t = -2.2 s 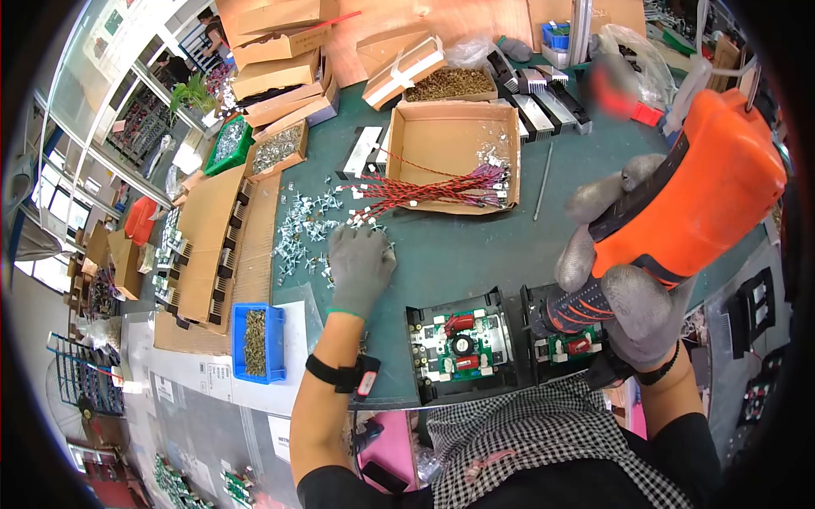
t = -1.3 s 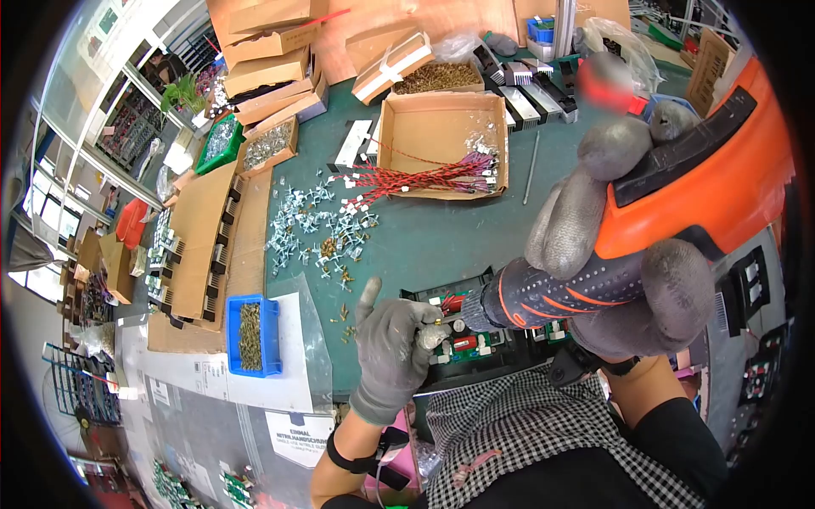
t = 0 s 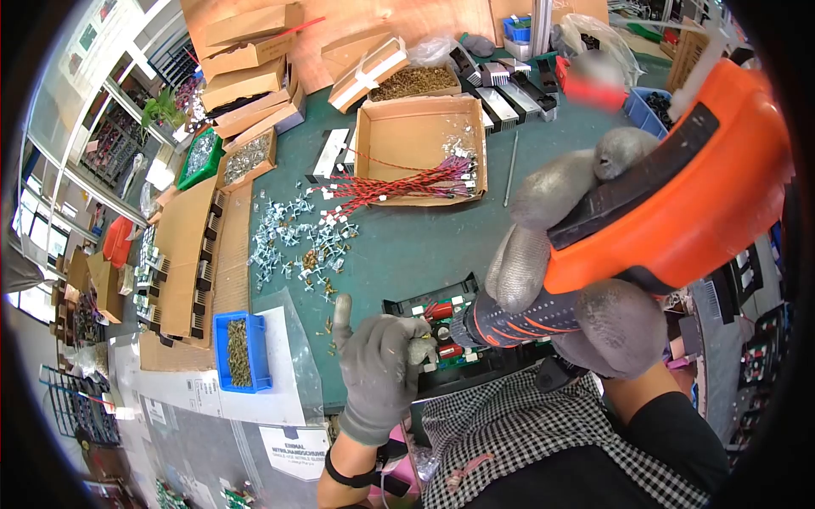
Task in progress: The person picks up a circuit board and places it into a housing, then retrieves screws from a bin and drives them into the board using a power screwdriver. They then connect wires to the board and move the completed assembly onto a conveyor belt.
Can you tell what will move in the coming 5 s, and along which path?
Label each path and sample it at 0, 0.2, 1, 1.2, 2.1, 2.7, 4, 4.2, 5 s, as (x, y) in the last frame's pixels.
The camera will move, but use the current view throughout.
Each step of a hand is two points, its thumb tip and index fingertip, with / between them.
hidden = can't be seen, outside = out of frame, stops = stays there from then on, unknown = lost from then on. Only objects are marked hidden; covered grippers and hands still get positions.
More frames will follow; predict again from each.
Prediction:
orange power screwdriver: (643, 229) (650, 220) (552, 191) (549, 192) (604, 141) (599, 195) (387, 217) (365, 225) (352, 236)
left hand: (431, 335)/(418, 330) (430, 334)/(416, 327) (465, 367)/(423, 290) (461, 361)/(428, 290) (369, 209)/(350, 208) (393, 330)/(379, 309) (431, 376)/(427, 355) stops
right hand: (563, 264)/(590, 124) (556, 259)/(588, 123) (489, 235)/(505, 168) (481, 235)/(492, 169) (531, 189)/(544, 96) (518, 271)/(521, 100) (341, 281)/(350, 212) (330, 294)/(338, 228) (331, 293)/(332, 230)

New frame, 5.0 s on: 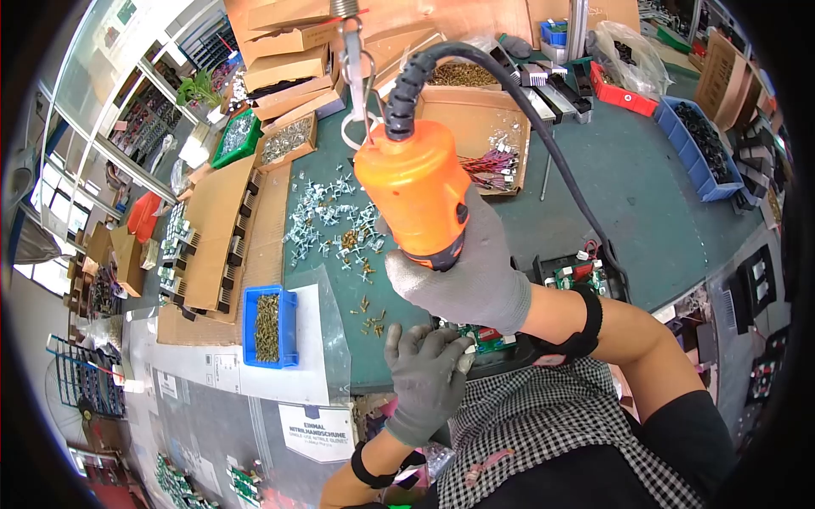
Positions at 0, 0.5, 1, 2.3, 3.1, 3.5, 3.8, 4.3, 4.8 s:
orange power screwdriver: (418, 201) (586, 149) (744, 213) (762, 238) (772, 240) (777, 241) (746, 225) (723, 221) (711, 229)
left hand: (465, 355)/(467, 337) (364, 281)/(366, 276) (367, 281)/(371, 282) (566, 309)/(569, 330) (582, 302)/(581, 321) (579, 304)/(585, 326) (583, 326)/(583, 298) (586, 329)/(586, 310) (589, 338)/(590, 316)
right hand: (391, 256)/(399, 194) (506, 208)/(511, 112) (751, 239)/(724, 132) (782, 259)/(771, 142) (774, 291)/(779, 168) (768, 276)/(769, 173) (713, 246)/(722, 183) (679, 250)/(699, 193) (674, 254)/(689, 197)

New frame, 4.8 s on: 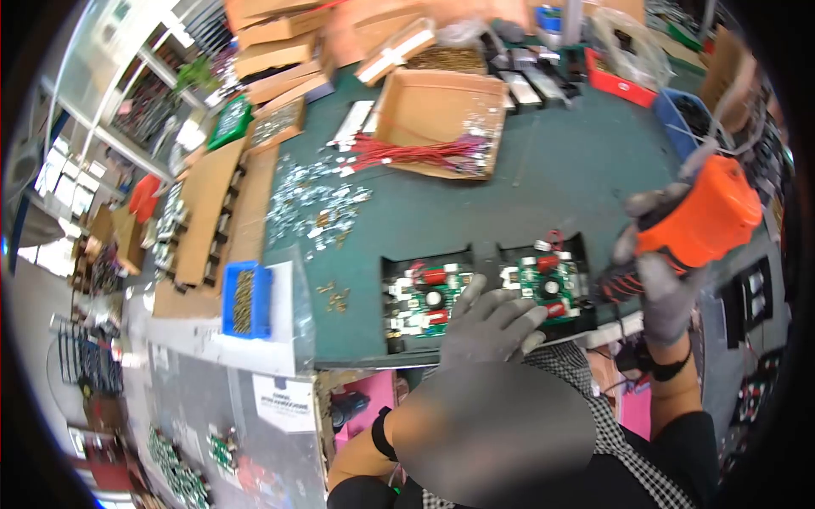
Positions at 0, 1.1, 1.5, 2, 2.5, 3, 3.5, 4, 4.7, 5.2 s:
orange power screwdriver: (688, 227) (708, 179) (719, 171) (723, 152) (735, 156) (732, 229) (693, 224) (680, 233) (635, 242) (600, 231)
red and black twisted wire: hidden hidden hidden (461, 138) (458, 117) (534, 225) (523, 198) (521, 197) (504, 186) (480, 220)
left hand: (540, 335)/(541, 312) (481, 295)/(475, 266) (488, 296)/(471, 275) (453, 151)/(451, 142) (424, 115)/(433, 114) (499, 260)/(512, 261) (517, 271)/(515, 262) (523, 272)/(529, 262) (530, 276)/(541, 255) (504, 347)/(516, 292)
right hand: (639, 252)/(662, 187) (709, 238)/(683, 76) (716, 223)/(689, 81) (672, 182)/(690, 101) (697, 179)/(701, 111) (651, 281)/(695, 183) (602, 252)/(643, 178) (597, 258)/(615, 204) (531, 266)/(541, 223) (530, 267)/(544, 213)

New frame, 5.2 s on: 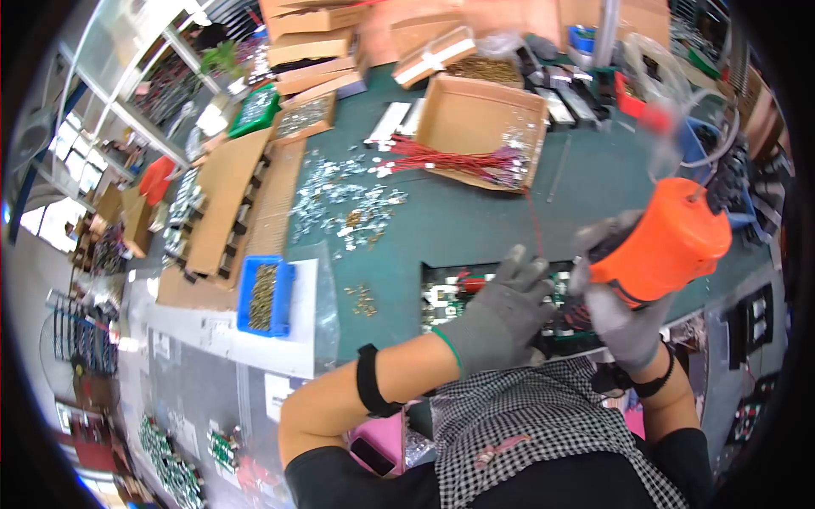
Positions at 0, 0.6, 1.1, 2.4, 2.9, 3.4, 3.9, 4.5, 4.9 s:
orange power screwdriver: (649, 252) (655, 265) (656, 239) (667, 199) (673, 217) (684, 248) (664, 244) (629, 236) (584, 230)
small brass screw: hidden hidden hidden hidden (423, 294) (462, 318) (468, 323) hidden hidden
left hand: (537, 357)/(552, 304) (361, 285)/(350, 283) (352, 262)/(348, 255) (378, 243)/(371, 237) (426, 302)/(423, 287) (452, 325)/(453, 303) (453, 323)/(462, 285) (466, 346)/(475, 324) (464, 345)/(474, 325)
right hand: (584, 281)/(606, 232) (591, 286)/(613, 236) (597, 269)/(627, 194) (617, 249)/(639, 143) (655, 238)/(641, 97) (682, 301)/(685, 114) (634, 294)/(665, 133) (542, 272)/(577, 199) (516, 270)/(534, 204)

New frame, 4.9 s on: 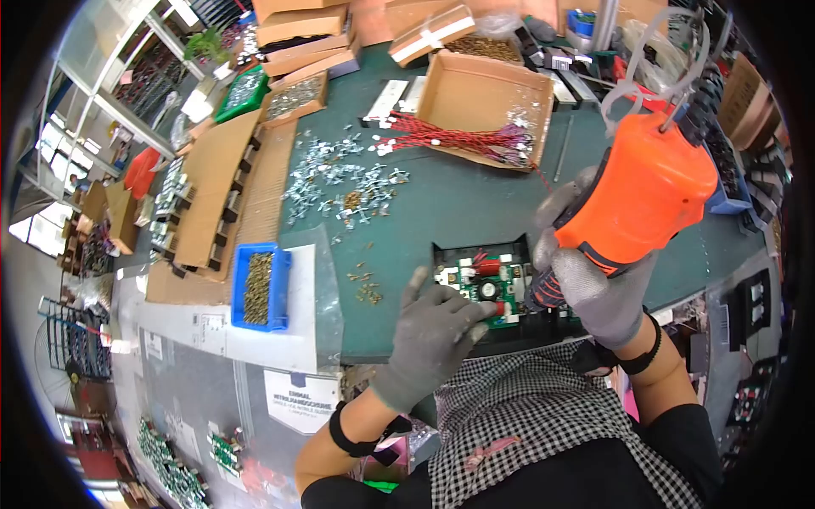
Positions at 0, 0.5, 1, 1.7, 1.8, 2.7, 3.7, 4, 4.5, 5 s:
orange power screwdriver: (621, 206) (658, 189) (718, 196) (748, 170) (743, 152) (751, 161) (618, 193) (589, 199) (574, 218) (521, 205)
red and black twisted wire: hidden hidden hidden hidden hidden (415, 92) (454, 260) (453, 261) (420, 241) (390, 222)
left hand: (480, 330)/(492, 309) (359, 268)/(350, 262) (497, 307)/(486, 289) (543, 283)/(524, 264) (523, 207)/(513, 185) (408, 57)/(408, 45) (438, 270)/(444, 261) (442, 264)/(441, 260) (442, 263)/(448, 257) (430, 347)/(452, 270)
right hand: (550, 248)/(573, 178) (591, 221)/(613, 128) (711, 217)/(679, 96) (733, 202)/(716, 100) (721, 182)/(712, 97) (717, 197)/(713, 104) (534, 264)/(566, 143) (489, 270)/(528, 168) (447, 271)/(470, 196) (427, 287)/(436, 219)

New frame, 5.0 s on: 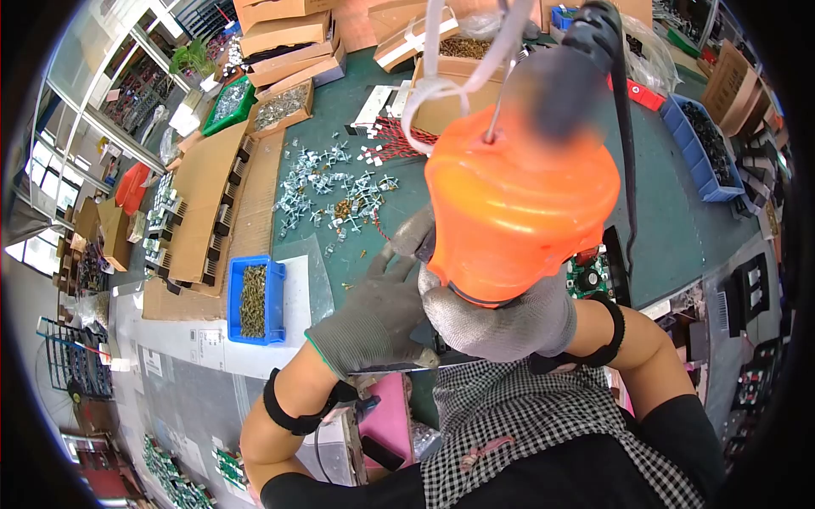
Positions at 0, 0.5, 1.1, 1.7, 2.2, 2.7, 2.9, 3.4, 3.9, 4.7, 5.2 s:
orange power screwdriver: (512, 210) (505, 219) (449, 236) (432, 245) (461, 248) (480, 240) (436, 223) (442, 220) (424, 245) (406, 265) (654, 219)
red and black twisted wire: (381, 230) (382, 231) hidden hidden hidden hidden hidden hidden hidden hidden (451, 244)
left hand: (428, 353)/(446, 275) (441, 350)/(462, 274) (448, 349)/(462, 290) (362, 279)/(331, 218) (532, 294)/(391, 148) (508, 249)/(298, 96) (483, 232)/(286, 106) (441, 369)/(454, 298) (454, 338)/(468, 281) (448, 350)/(458, 293) (437, 359)/(456, 304)
right hand: (421, 297)/(426, 229) (416, 307)/(423, 239) (404, 315)/(403, 235) (402, 329)/(404, 217) (391, 329)/(409, 226) (378, 329)/(404, 209) (369, 318)/(393, 198) (411, 306)/(405, 212) (393, 318)/(404, 241) (393, 336)/(388, 213) (580, 256)/(613, 173)

